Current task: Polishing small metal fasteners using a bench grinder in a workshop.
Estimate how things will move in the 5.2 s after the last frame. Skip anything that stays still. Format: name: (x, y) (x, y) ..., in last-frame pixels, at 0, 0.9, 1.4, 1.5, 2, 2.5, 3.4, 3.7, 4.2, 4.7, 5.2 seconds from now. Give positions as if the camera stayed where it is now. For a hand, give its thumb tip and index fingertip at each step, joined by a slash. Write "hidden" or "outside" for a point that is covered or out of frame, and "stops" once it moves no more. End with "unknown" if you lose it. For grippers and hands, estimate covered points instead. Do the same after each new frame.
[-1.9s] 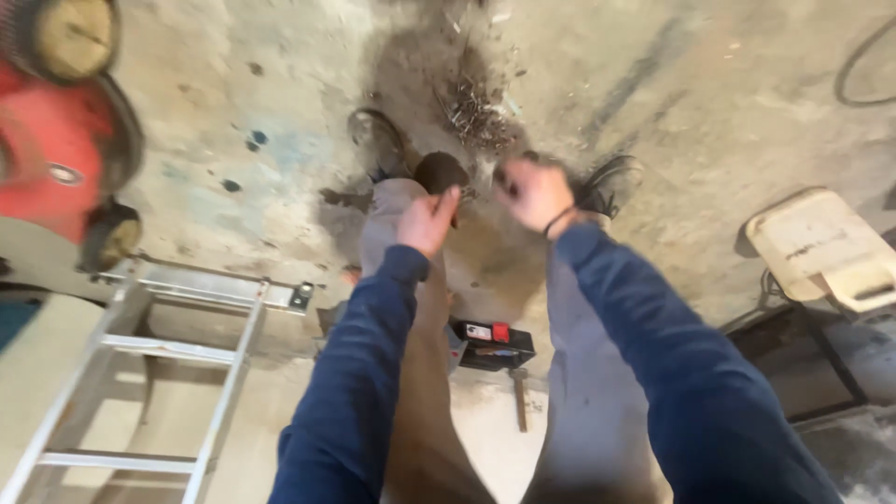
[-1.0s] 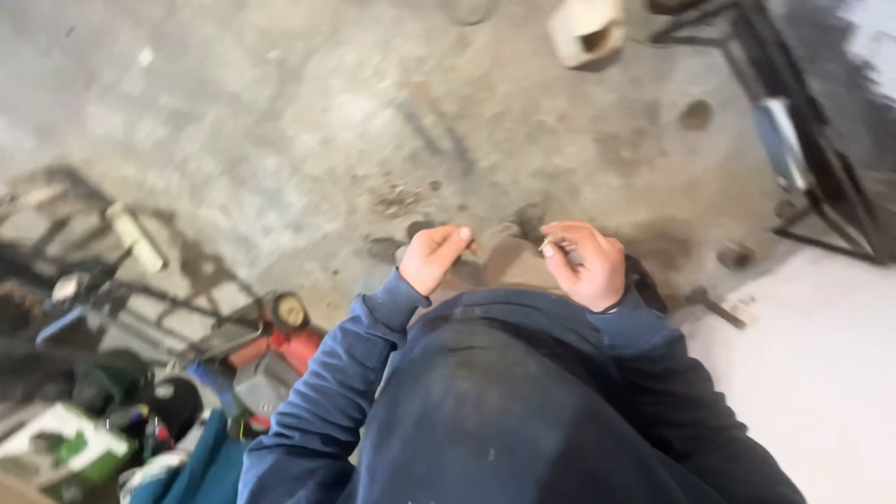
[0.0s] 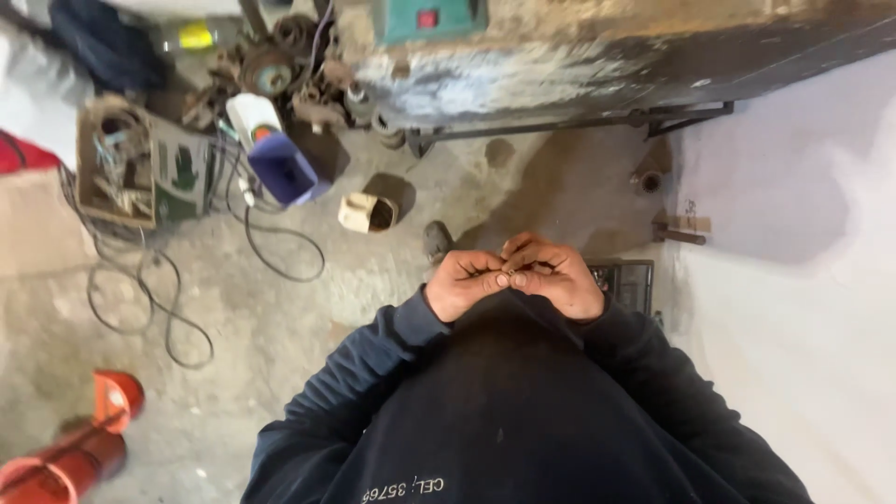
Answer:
small metal bolt: (505, 272) (537, 146) (555, 77) (556, 75) (558, 67) (555, 68) (563, 74) (562, 66) (558, 55) (556, 45) (558, 42)
left hand: (504, 280)/(513, 277) (551, 110)/(552, 102) (562, 70)/(547, 65) (562, 72)/(544, 69) (565, 66)/(550, 64) (563, 74)/(551, 67) (558, 84)/(551, 80) (551, 76)/(550, 75) (581, 91)/(550, 67) (588, 88)/(546, 54) (587, 88)/(547, 54)
right hand: (518, 282)/(511, 273) (558, 118)/(547, 131) (554, 68)/(553, 77) (556, 70)/(556, 78) (556, 69)/(559, 75) (559, 63)/(556, 77) (572, 62)/(573, 49) (575, 57)/(573, 42) (570, 45)/(570, 39) (566, 39)/(562, 46) (568, 35)/(562, 50)

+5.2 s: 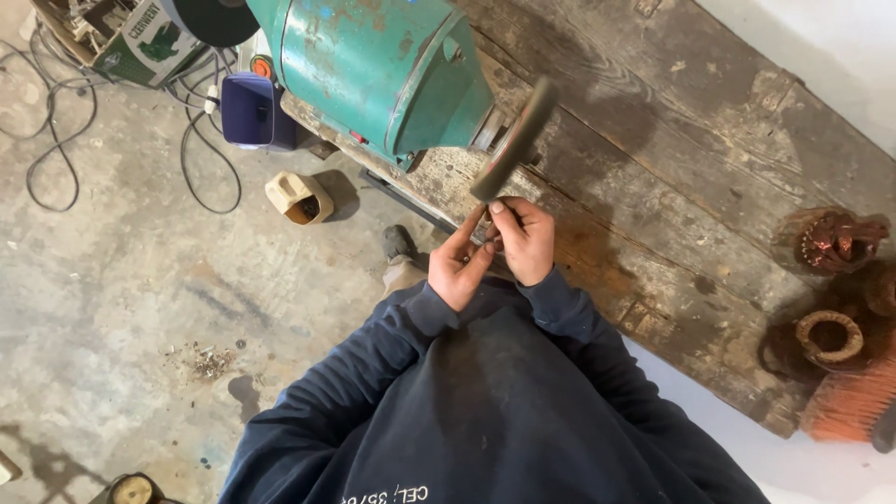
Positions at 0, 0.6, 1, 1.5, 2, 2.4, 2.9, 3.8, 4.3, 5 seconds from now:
small metal bolt: (489, 204) (494, 207) (494, 211) (489, 256) (493, 288) (455, 297) (286, 265) (324, 204) (346, 168) hidden
thin metal screw: hidden hidden hidden hidden hidden hidden hidden hidden (271, 230) (361, 289)
left hand: (490, 251)/(478, 207) (490, 248)/(484, 211) (480, 247)/(484, 217) (474, 262)/(484, 249) (483, 294)/(490, 277) (442, 305)/(449, 291) (297, 258)/(302, 256) (317, 225)/(315, 229) (254, 220)/(275, 209) (339, 269)/(372, 258)
right hand: (497, 205)/(490, 211) (503, 205)/(494, 214) (505, 208)/(494, 221) (507, 250)/(488, 239) (500, 293)/(501, 282) (465, 298)/(465, 293) (285, 263)/(292, 259) unknown

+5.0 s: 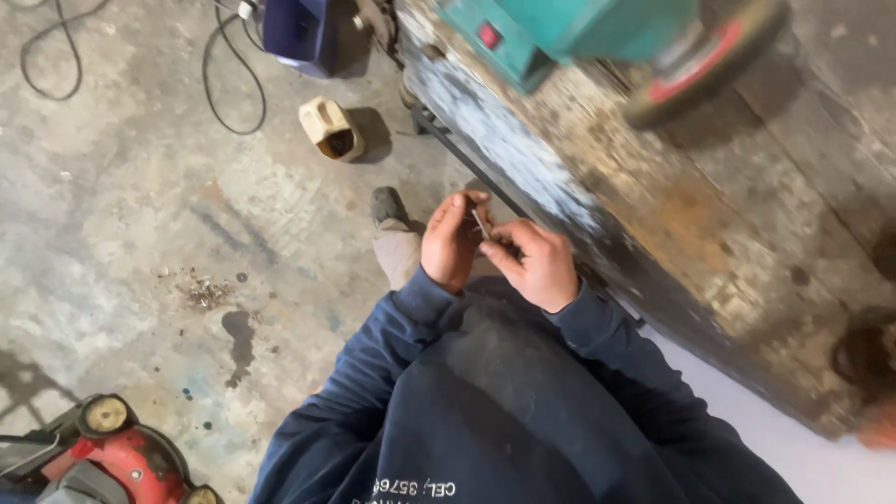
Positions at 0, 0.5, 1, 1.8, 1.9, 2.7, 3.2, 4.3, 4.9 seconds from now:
thin metal screw: (480, 224) (575, 250) (566, 206) (598, 172) (598, 171) (597, 178) (596, 179) (584, 196) (587, 186)
left hand: (455, 203)/(483, 198) (557, 252)/(554, 250) (550, 214)/(548, 221) (578, 210)/(571, 167) (578, 211)/(570, 166) (577, 215)/(573, 171) (573, 213)/(569, 171) (576, 183)/(574, 174) (567, 203)/(571, 203)
right hand: (482, 252)/(495, 240) (584, 255)/(596, 241) (580, 208)/(576, 203) (615, 185)/(620, 178) (616, 182)/(622, 176) (624, 180)/(593, 188) (624, 181)/(594, 193) (615, 181)/(599, 206) (588, 211)/(597, 195)

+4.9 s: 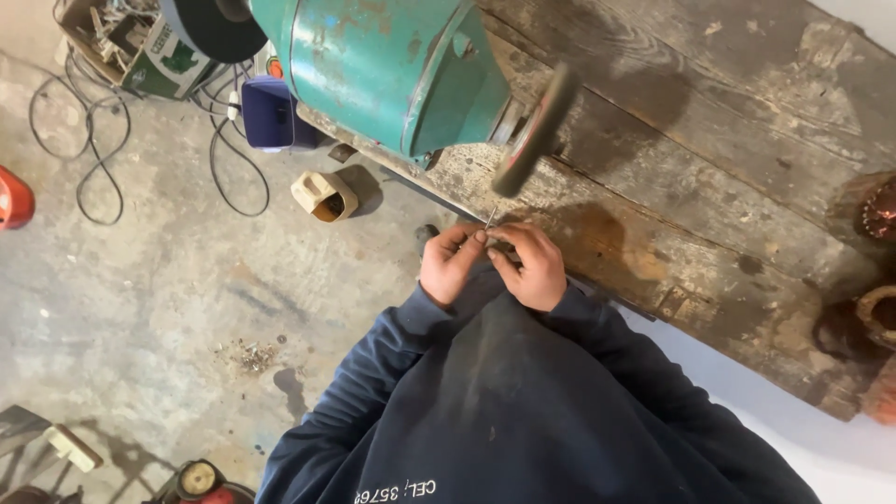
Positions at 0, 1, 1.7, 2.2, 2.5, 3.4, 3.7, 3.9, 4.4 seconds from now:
thin metal screw: (490, 221) (490, 206) (488, 204) (496, 198) (494, 199) (495, 201) (485, 206) stops
left hand: (481, 238)/(488, 235) (488, 232)/(495, 206) (487, 222)/(495, 203) (488, 221)/(495, 201) (490, 213)/(505, 205) (492, 215)/(498, 214) (486, 217)/(498, 208) (486, 217)/(497, 211) (483, 217)/(485, 225)
right hand: (490, 246)/(493, 230) (495, 211)/(501, 206) (493, 207)/(501, 204) (504, 197)/(506, 209) (510, 197)/(506, 218) (511, 204)/(516, 225) (502, 215)/(502, 229) (495, 224)/(494, 219) (504, 214)/(498, 224)

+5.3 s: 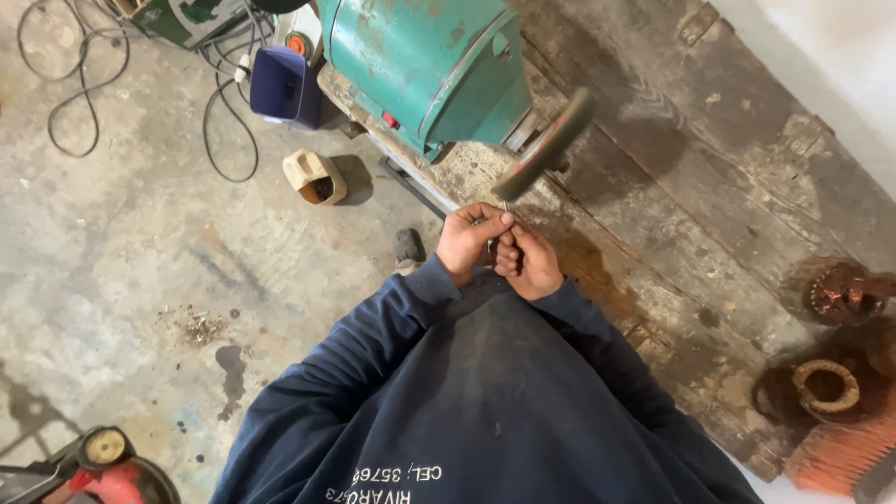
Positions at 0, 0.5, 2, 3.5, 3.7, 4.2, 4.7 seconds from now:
thin metal screw: (507, 209) (505, 242) (476, 275) hidden hidden hidden hidden
thin metal screw: hidden hidden hidden (393, 255) (425, 281) (548, 333) (557, 306)
left hand: (504, 216)/(503, 226) (492, 251)/(490, 248) (464, 277)/(473, 287) (389, 250)/(409, 237) (430, 282)/(449, 271) (489, 330)/(502, 332) (540, 314)/(546, 306)
right hand: (517, 226)/(512, 243) (512, 241)/(508, 233) (462, 277)/(462, 262) (461, 285)/(471, 281) (435, 290)/(434, 272) (557, 331)/(552, 324) (556, 314)/(561, 290)

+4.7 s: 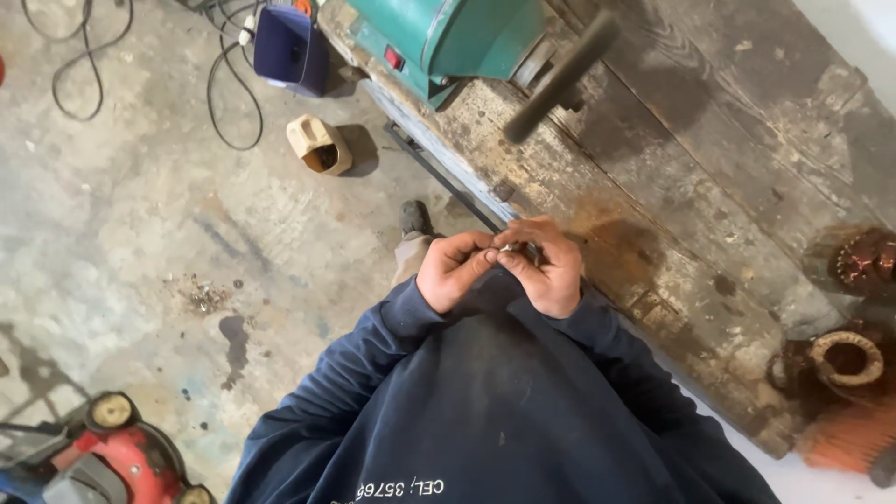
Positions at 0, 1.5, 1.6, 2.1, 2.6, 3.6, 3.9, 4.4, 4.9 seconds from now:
thin metal screw: (507, 248) (481, 166) (483, 163) (482, 168) (475, 162) (497, 163) (499, 164) (498, 169) (493, 171)
left hand: (491, 256)/(501, 250) (475, 172)/(480, 160) (469, 165)/(477, 158) (469, 164)/(475, 159) (473, 178)/(478, 180) (492, 175)/(499, 174) (492, 172)/(497, 172) (490, 173)/(492, 174) (480, 172)/(484, 168)
right hand: (503, 253)/(509, 229) (491, 168)/(497, 159) (488, 172)/(498, 158) (490, 173)/(497, 166) (482, 178)/(485, 154) (508, 176)/(510, 162) (506, 176)/(508, 165) (501, 175)/(500, 167) (503, 175)/(492, 190)

